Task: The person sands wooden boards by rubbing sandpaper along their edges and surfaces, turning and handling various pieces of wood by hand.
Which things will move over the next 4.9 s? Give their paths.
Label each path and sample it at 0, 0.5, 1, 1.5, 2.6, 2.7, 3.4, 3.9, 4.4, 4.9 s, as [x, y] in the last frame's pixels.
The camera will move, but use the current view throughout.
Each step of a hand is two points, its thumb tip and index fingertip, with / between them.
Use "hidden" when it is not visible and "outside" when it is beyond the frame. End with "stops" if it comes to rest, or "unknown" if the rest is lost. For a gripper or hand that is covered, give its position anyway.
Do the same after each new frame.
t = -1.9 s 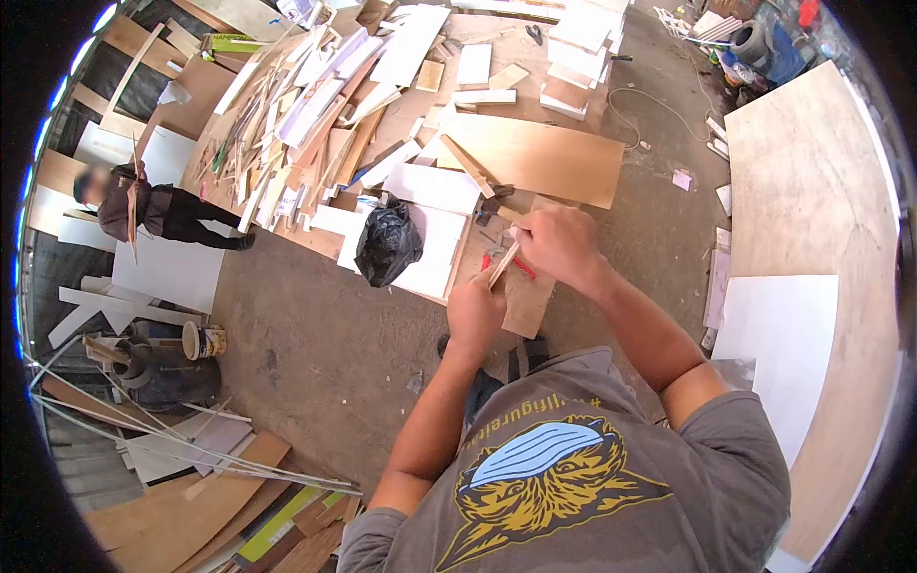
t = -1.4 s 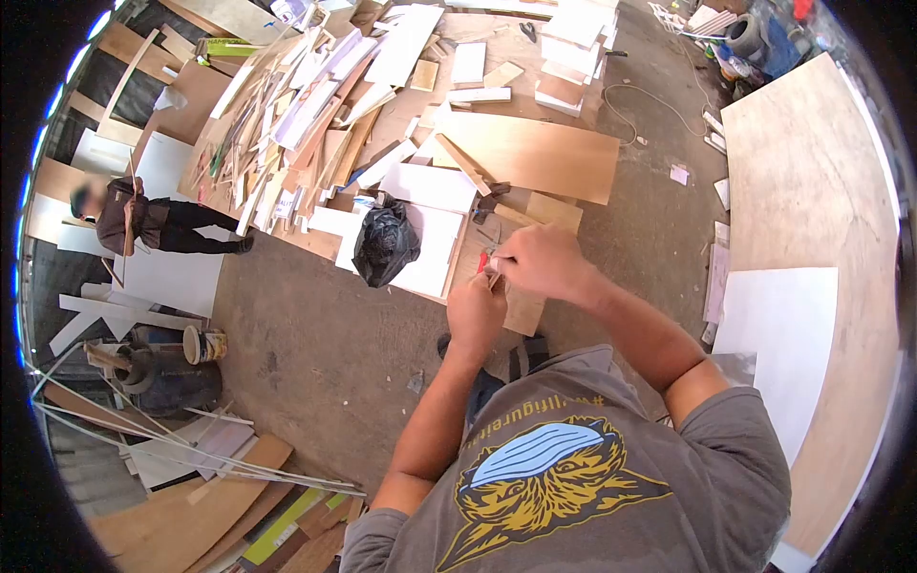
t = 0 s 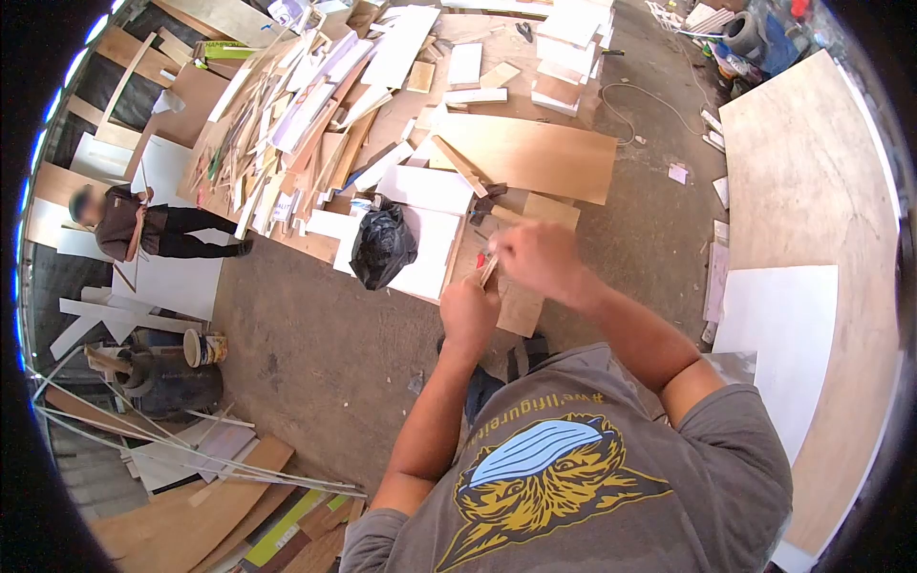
light rectangular wooden board: [489, 271] [487, 272] [506, 249] [486, 282] [495, 249] [483, 285] [487, 263] [476, 244] [467, 246] [474, 234]
folded piece of sandpaper: [491, 251] [489, 252] [477, 293] [485, 264] [473, 292] [483, 265] [485, 240] [482, 223] [470, 219] [477, 202]
left hand: [494, 274]/[486, 278] [494, 276]/[488, 279] [490, 289]/[489, 283] [494, 283]/[489, 286] [490, 285]/[487, 283] [491, 283]/[488, 283] [496, 257]/[488, 258] [488, 246]/[479, 251] [475, 244]/[469, 249] [477, 244]/[471, 250]
right hand: [501, 242]/[501, 243] [492, 253]/[496, 252] [483, 285]/[484, 281] [491, 266]/[494, 263] [479, 286]/[477, 283] [486, 270]/[485, 267] [495, 238]/[489, 228] [494, 236]/[482, 214] [482, 228]/[468, 206] [490, 214]/[482, 193]

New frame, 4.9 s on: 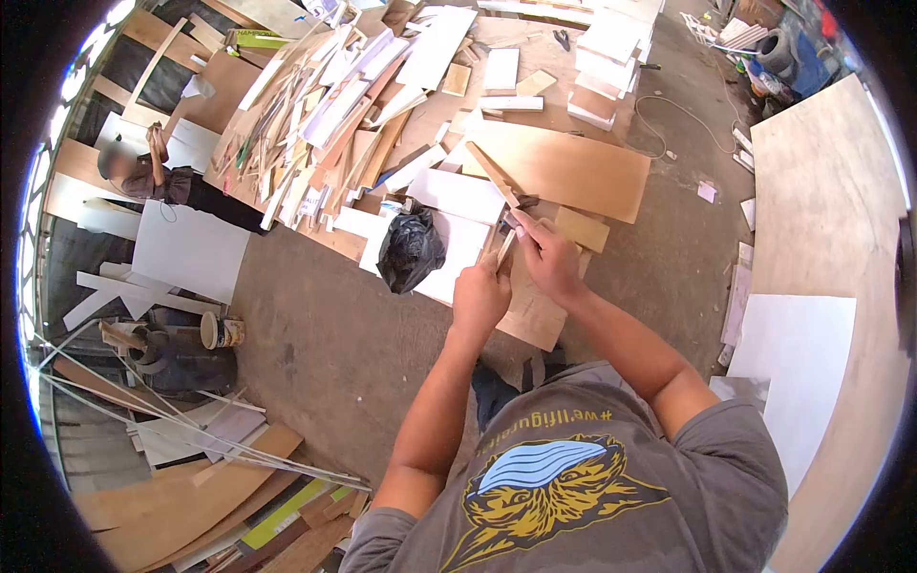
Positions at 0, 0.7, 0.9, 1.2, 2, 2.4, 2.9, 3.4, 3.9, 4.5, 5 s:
light rectangular wooden board: [506, 251] [511, 252] [513, 254] [520, 275] [519, 282] [521, 282] [517, 288] [513, 285] [509, 293] [511, 298] [502, 301]
folded piece of sandpaper: [512, 219] [521, 232] [518, 226] [522, 234] [520, 254] [536, 250] [507, 260] [553, 250] [535, 258] [545, 268] [538, 274]
left hand: [508, 261]/[501, 266] [510, 266]/[504, 268] [514, 268]/[505, 266] [504, 279]/[497, 279] [505, 288]/[500, 284] [500, 288]/[494, 285] [499, 287]/[493, 280] [490, 296]/[484, 284] [478, 308]/[473, 301] [494, 317]/[496, 302] [483, 319]/[487, 305]
right hand: [523, 232]/[516, 211] [527, 241]/[520, 228] [528, 239]/[517, 226] [529, 247]/[522, 230] [523, 267]/[515, 252] [532, 264]/[526, 254] [521, 269]/[512, 254] [554, 252]/[550, 240] [545, 265]/[537, 252] [547, 276]/[540, 265] [544, 278]/[538, 272]

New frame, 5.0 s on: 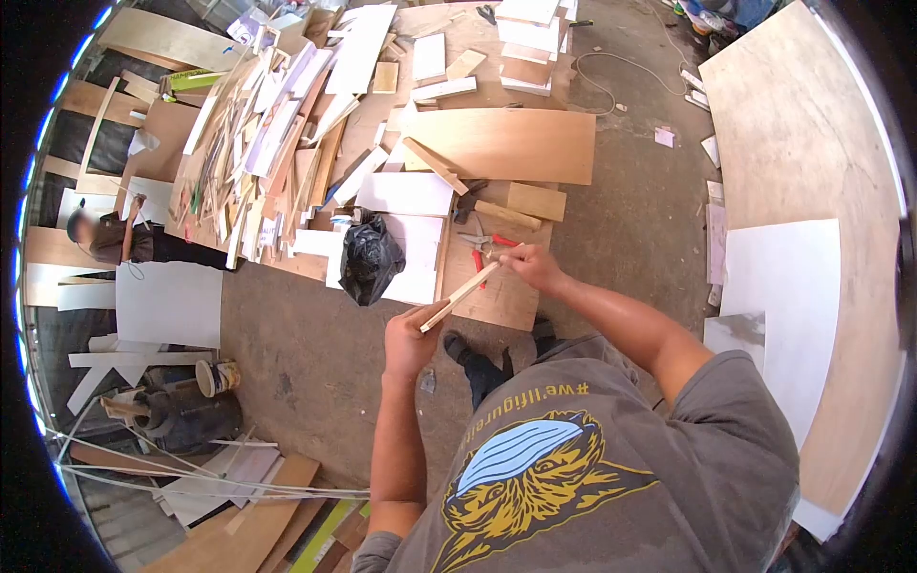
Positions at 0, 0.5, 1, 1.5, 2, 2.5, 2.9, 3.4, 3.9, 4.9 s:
light rectangular wooden board: [461, 295] [467, 290] [463, 293] [459, 282] [477, 267] [494, 258] [493, 237] [490, 232] [485, 242] [480, 244]
folded piece of sandpaper: [497, 258] [512, 247] [495, 253] [518, 231] [539, 208] [505, 228] [523, 201] [482, 239] [502, 209] [480, 222]
left hand: [446, 317]/[447, 302] [445, 320]/[446, 303] [443, 318]/[442, 304] [428, 312]/[424, 302] [429, 319]/[423, 312] [492, 274]/[477, 242] [499, 247]/[496, 237] [494, 251]/[492, 244] [493, 250]/[494, 237] [489, 253]/[489, 244]
right hand: [504, 260]/[498, 255] [512, 249]/[507, 246] [506, 255]/[498, 251] [520, 229]/[516, 227] [532, 220]/[534, 217] [504, 234]/[503, 217] [532, 210]/[527, 183] [498, 253]/[483, 225] [506, 234]/[492, 206] [495, 236]/[478, 217]

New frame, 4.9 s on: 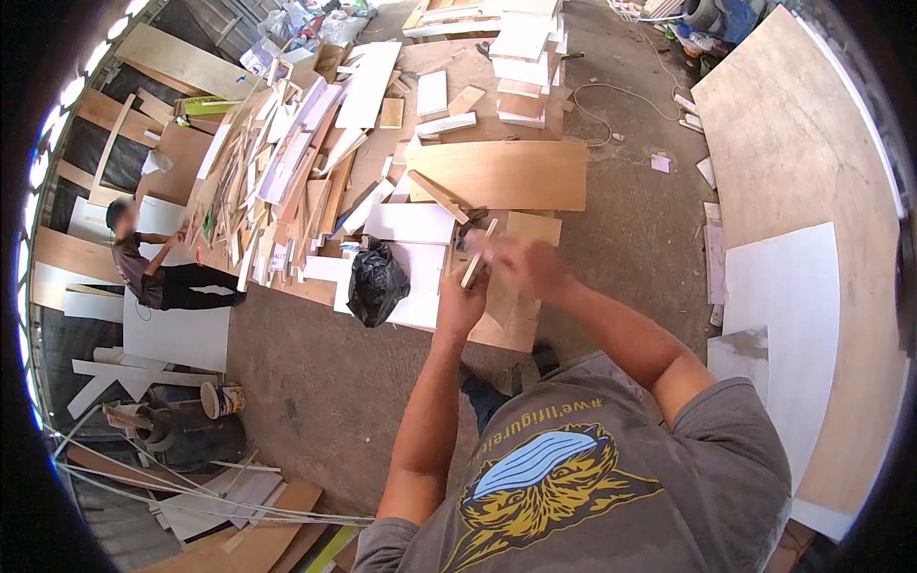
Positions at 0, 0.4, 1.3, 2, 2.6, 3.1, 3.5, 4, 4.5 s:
light rectangular wooden board: [477, 264] [482, 271] [512, 270] [508, 255] [497, 267] [480, 280] [471, 288] [461, 300] [448, 335]
folded piece of sandpaper: [476, 242] [489, 233] [498, 277] [485, 276] [491, 264] [485, 238] [471, 263] [444, 270] [440, 326]
left hand: [485, 272]/[485, 264] [486, 283]/[484, 263] [513, 281]/[510, 268] [499, 277]/[498, 272] [500, 276]/[497, 271] [494, 293]/[490, 281] [478, 280]/[470, 284] [461, 298]/[453, 305] [444, 348]/[438, 350]
right hand: [490, 255]/[474, 238] [502, 240]/[491, 223] [516, 273]/[511, 271] [499, 272]/[497, 267] [502, 265]/[498, 258] [492, 238]/[482, 230] [477, 267]/[468, 262] [453, 276]/[439, 267] [443, 331]/[433, 324]

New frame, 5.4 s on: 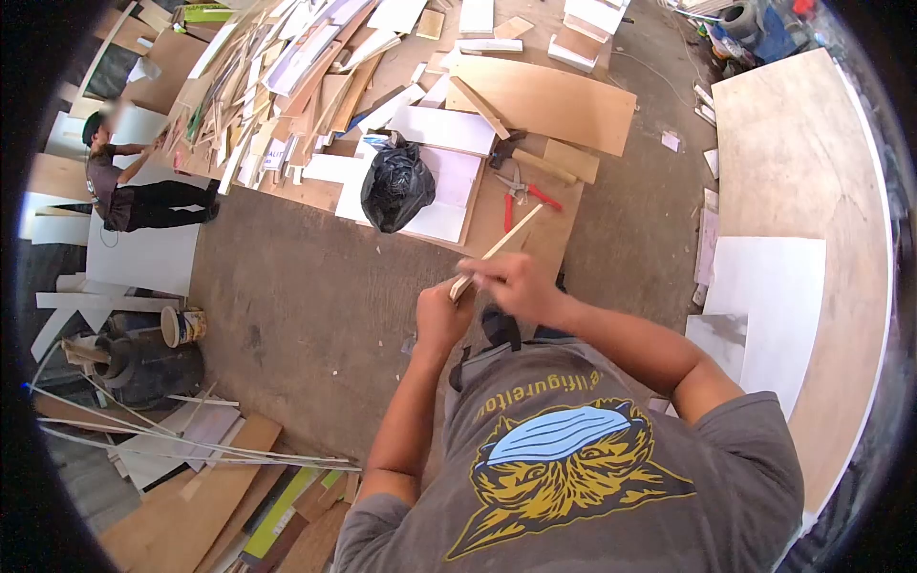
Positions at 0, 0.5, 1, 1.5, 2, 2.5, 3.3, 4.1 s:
light rectangular wooden board: [494, 255] [488, 257] [479, 263] [480, 259] [475, 247] [426, 221] [445, 135] [441, 136]
folded piece of sandpaper: [467, 269] [501, 234] [490, 237] [528, 199] [544, 201] [499, 175] [464, 91] [314, 97]
left hand: [473, 286]/[468, 287] [468, 285]/[467, 276] [457, 288]/[455, 280] [449, 287]/[445, 281] [426, 275]/[429, 277] [357, 267]/[364, 266] [420, 177]/[421, 200] [285, 104]/[291, 109]
right hand: [481, 277]/[466, 264] [503, 242]/[492, 227] [499, 244]/[488, 234] [530, 208]/[525, 200] [537, 204]/[537, 201] [495, 167]/[502, 178] [454, 96]/[459, 106] [304, 103]/[310, 109]

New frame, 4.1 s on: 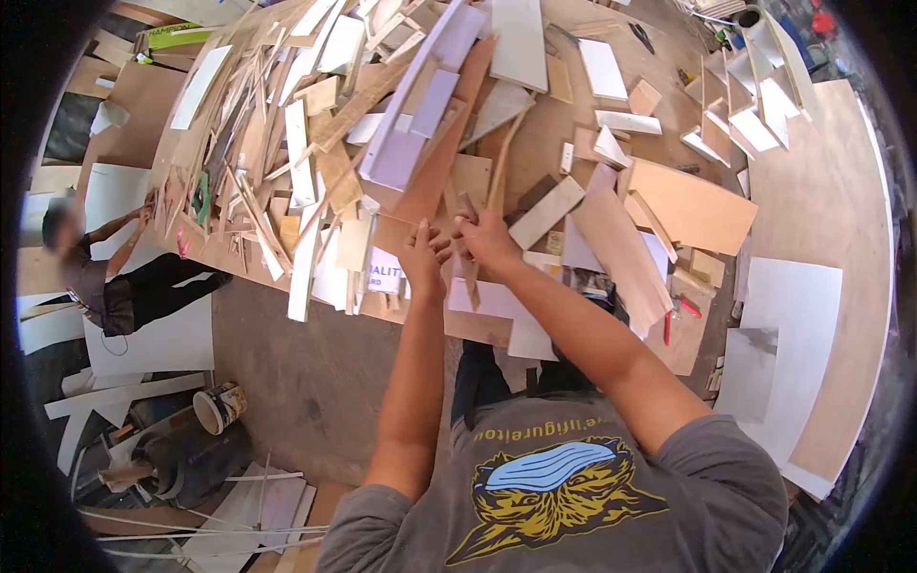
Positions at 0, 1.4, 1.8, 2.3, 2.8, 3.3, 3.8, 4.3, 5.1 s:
folded piece of sandpaper: [467, 208] [642, 236] [730, 267] [779, 345] [843, 339] [868, 280] [859, 180] [834, 109] [829, 89]
reddish pointed plywood sheet: [443, 136] [576, 156] [651, 193] [719, 290] [801, 287] [828, 246] [809, 157] [786, 100] [787, 83]
left hand: [423, 220]/[429, 224] [570, 228]/[576, 219] [675, 300]/[667, 287] [714, 411]/[710, 393] [790, 381]/[792, 373] [847, 308]/[847, 300] [844, 203]/[838, 189] [830, 142]/[816, 124] [829, 135]/[821, 124]
right hand: [457, 219]/[460, 225] [627, 240]/[617, 250] [720, 269]/[711, 260] [767, 353]/[762, 345] [836, 342]/[831, 344] [864, 281]/[861, 280] [856, 182]/[853, 185] [833, 113]/[830, 113] [829, 94]/[826, 94]

